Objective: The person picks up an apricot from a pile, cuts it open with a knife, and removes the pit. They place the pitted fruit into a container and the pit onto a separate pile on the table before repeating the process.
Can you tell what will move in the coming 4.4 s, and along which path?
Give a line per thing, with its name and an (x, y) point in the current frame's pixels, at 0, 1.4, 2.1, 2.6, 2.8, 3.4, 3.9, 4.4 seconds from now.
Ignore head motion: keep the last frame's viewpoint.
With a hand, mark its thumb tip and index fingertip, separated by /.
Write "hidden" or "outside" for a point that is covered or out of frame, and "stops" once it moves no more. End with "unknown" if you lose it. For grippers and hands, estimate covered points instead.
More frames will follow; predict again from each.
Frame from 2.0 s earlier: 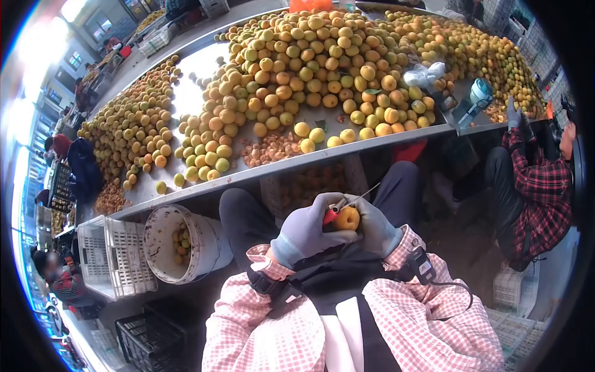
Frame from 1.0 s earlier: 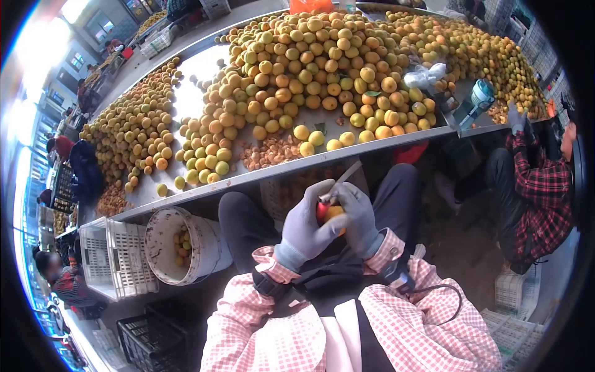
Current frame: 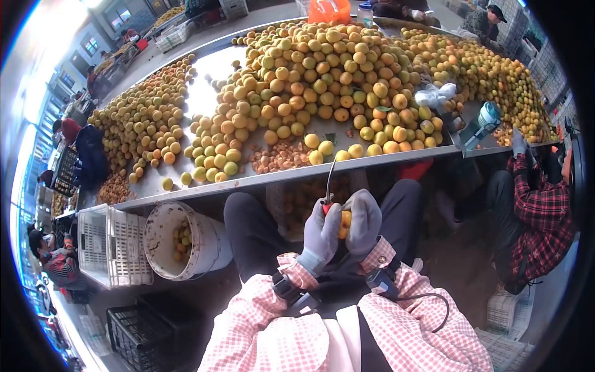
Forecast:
red-handled curved knife: (328, 197) (333, 188) (304, 183) (305, 185) (303, 187) (305, 195) (286, 197) (279, 207)
orange apricot: (344, 223) (341, 215) (312, 212) (342, 233) (339, 239) (333, 255) (329, 256) (326, 254)
left hand: (336, 204)/(336, 203) (330, 198)/(347, 218) (299, 190)/(319, 203) (308, 192)/(320, 198) (304, 196)/(324, 205) (300, 204)/(326, 211) (294, 189)/(309, 184) (294, 207)/(314, 211)
right hand: (354, 200)/(349, 210) (346, 195)/(351, 205) (331, 203)/(326, 190) (347, 217)/(333, 221) (339, 242)/(334, 225) (335, 242)/(322, 244) (323, 249)/(319, 239) (326, 257)/(319, 242)

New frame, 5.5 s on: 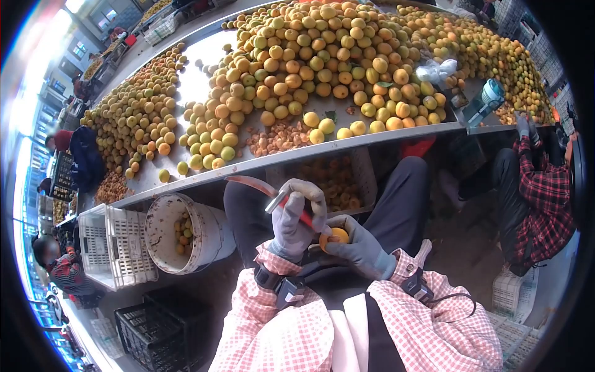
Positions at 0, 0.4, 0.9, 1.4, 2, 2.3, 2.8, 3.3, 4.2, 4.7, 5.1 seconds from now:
red-handled curved knife: (277, 197) (273, 200) (272, 199) (283, 207) (281, 188) (251, 181) (242, 190) (252, 185) (306, 184) (318, 196) (335, 203)
orange apricot: (334, 240) (332, 243) (337, 239) (343, 240) (338, 234) (341, 226) hidden hidden hidden hidden hidden
yellow-orange apricot: (340, 91) (340, 91) (340, 91) (340, 91) (340, 91) (340, 91) (340, 91) (340, 91) (317, 182) (352, 194) (350, 211)
left hand: (292, 194)/(316, 193) (284, 198)/(313, 208) (288, 191)/(310, 205) (308, 199)/(327, 211) (298, 178)/(321, 190) (261, 169)/(283, 178) (250, 181)/(270, 189) (261, 180)/(276, 188) (313, 194)/(300, 184) (332, 207)/(329, 202) (324, 212)/(323, 197)
right hand: (325, 244)/(322, 228) (323, 249)/(321, 231) (325, 249)/(327, 226) (327, 250)/(331, 225) (323, 242)/(322, 224) (344, 209)/(330, 211) (358, 170)/(352, 172) (296, 131)/(303, 119) (303, 195)/(301, 165) (351, 198)/(342, 182) (332, 222)/(333, 206)

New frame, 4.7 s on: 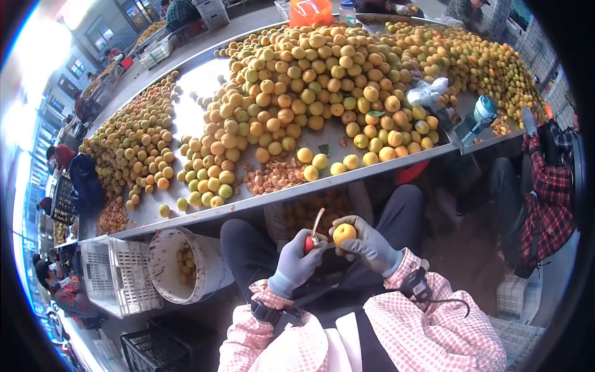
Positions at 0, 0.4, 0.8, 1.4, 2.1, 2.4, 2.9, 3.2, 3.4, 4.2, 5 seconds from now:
red-handled curved knife: (312, 237) (329, 241) (328, 251) (331, 250) (332, 241) (300, 236) (318, 271) (321, 271) (322, 268) (328, 262) (312, 257)
yellow-orange apricot: (344, 235) (343, 250) (342, 258) (341, 255) (347, 247) (365, 230) (352, 257) (350, 258) (346, 260) (350, 245) (353, 244)
left hand: (326, 247)/(324, 241) (319, 249)/(317, 236) (322, 259)/(320, 244) (331, 266)/(324, 254) (339, 261)/(333, 241) (317, 255)/(303, 231) (331, 275)/(325, 258) (327, 275)/(321, 260) (325, 274)/(320, 260) (334, 269)/(325, 257) (323, 265)/(319, 259)
right hand: (344, 239)/(336, 223) (327, 261)/(327, 245) (328, 273)/(332, 251) (328, 265)/(339, 243) (338, 261)/(337, 239) (358, 234)/(357, 215) (347, 276)/(343, 247) (344, 278)/(341, 251) (340, 277)/(337, 251) (353, 248)/(337, 233) (352, 259)/(345, 225)

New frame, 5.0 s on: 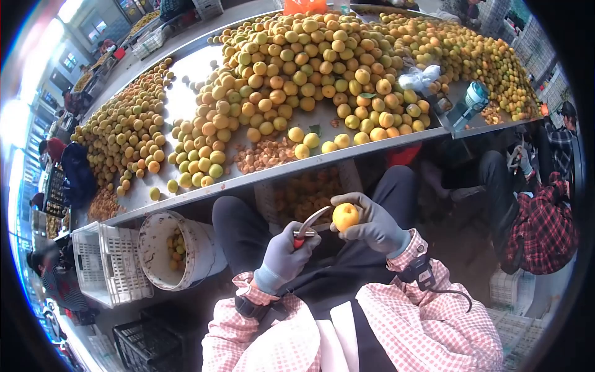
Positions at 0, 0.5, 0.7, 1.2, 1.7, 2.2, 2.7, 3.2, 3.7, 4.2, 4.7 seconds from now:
red-handled curved knife: (303, 232) (317, 235) (317, 238) (314, 244) (312, 230) (317, 231) (299, 235) (318, 218) (336, 232) (340, 232) (296, 152)
yellow-orange apricot: (346, 217) (344, 222) (344, 223) (343, 228) (335, 218) (336, 212) (355, 186) (333, 218) (335, 241) (335, 241) (343, 200)
left hand: (315, 240)/(310, 233) (326, 244)/(319, 233) (327, 246)/(320, 233) (320, 250)/(313, 236) (315, 237)/(309, 223) (325, 237)/(316, 227) (307, 240)/(304, 231) (341, 233)/(323, 200) (346, 258)/(338, 204) (348, 259)/(339, 201) (311, 161)/(290, 135)
right hand: (344, 230)/(337, 197) (334, 241)/(335, 206) (333, 243)/(334, 210) (334, 251)/(333, 216) (322, 239)/(326, 206) (342, 219)/(328, 195) (368, 184)/(348, 175) (341, 198)/(325, 206) (334, 214)/(322, 217) (338, 212)/(320, 216) (350, 175)/(340, 189)

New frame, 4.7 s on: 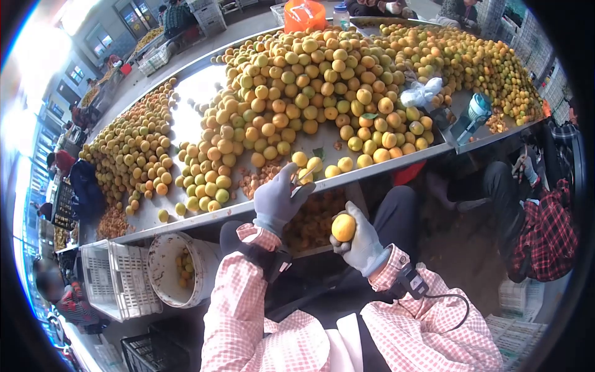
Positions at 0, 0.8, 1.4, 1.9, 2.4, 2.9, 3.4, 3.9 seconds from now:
yellow-orange apricot: (344, 227) (338, 263) (333, 243) (341, 237) (333, 245) (343, 257) (340, 252) (347, 250)
left hand: (313, 190)/(291, 165) (342, 266)/(337, 238) (341, 245)/(332, 228) (341, 237)/(343, 220) (343, 261)/(325, 223) (355, 268)/(328, 246) (357, 257)/(335, 248) (359, 261)/(337, 244)
right hand: (350, 203)/(341, 217) (324, 255)/(318, 234) (337, 224)/(333, 231) (348, 222)/(339, 219) (334, 220)/(323, 223) (336, 241)/(335, 234) (350, 225)/(347, 240) (358, 224)/(349, 236)

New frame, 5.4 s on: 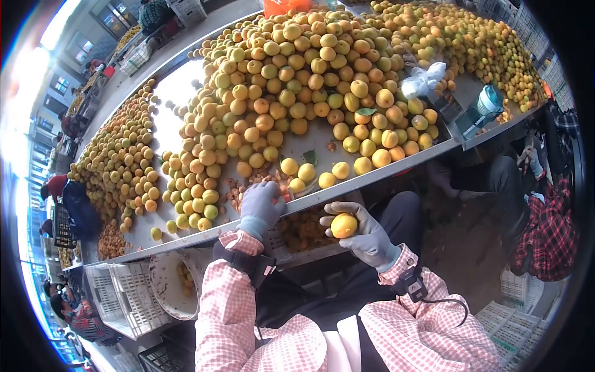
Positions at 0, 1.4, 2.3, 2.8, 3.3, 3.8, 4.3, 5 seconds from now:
red-handled curved knife: (284, 196) (283, 203) (290, 262) (315, 285) (309, 296) (317, 311) (314, 308) (317, 297)
yellow-orange apricot: (344, 226) hidden (374, 233) (359, 265) (360, 279) (354, 295) (349, 300) (344, 290)
left hand: (281, 199)/(276, 194) (284, 210)/(278, 172) (305, 265)/(309, 252) (328, 291)/(326, 275) (321, 297)/(318, 284) (317, 306)/(322, 291) (310, 305)/(316, 287) (312, 295)/(313, 279)
right hand: (342, 244)/(337, 209) (313, 205)/(317, 195) (372, 262)/(368, 208) (355, 280)/(346, 243) (368, 300)/(347, 255) (355, 315)/(341, 278) (340, 318)/(336, 288) (334, 304)/(333, 273)

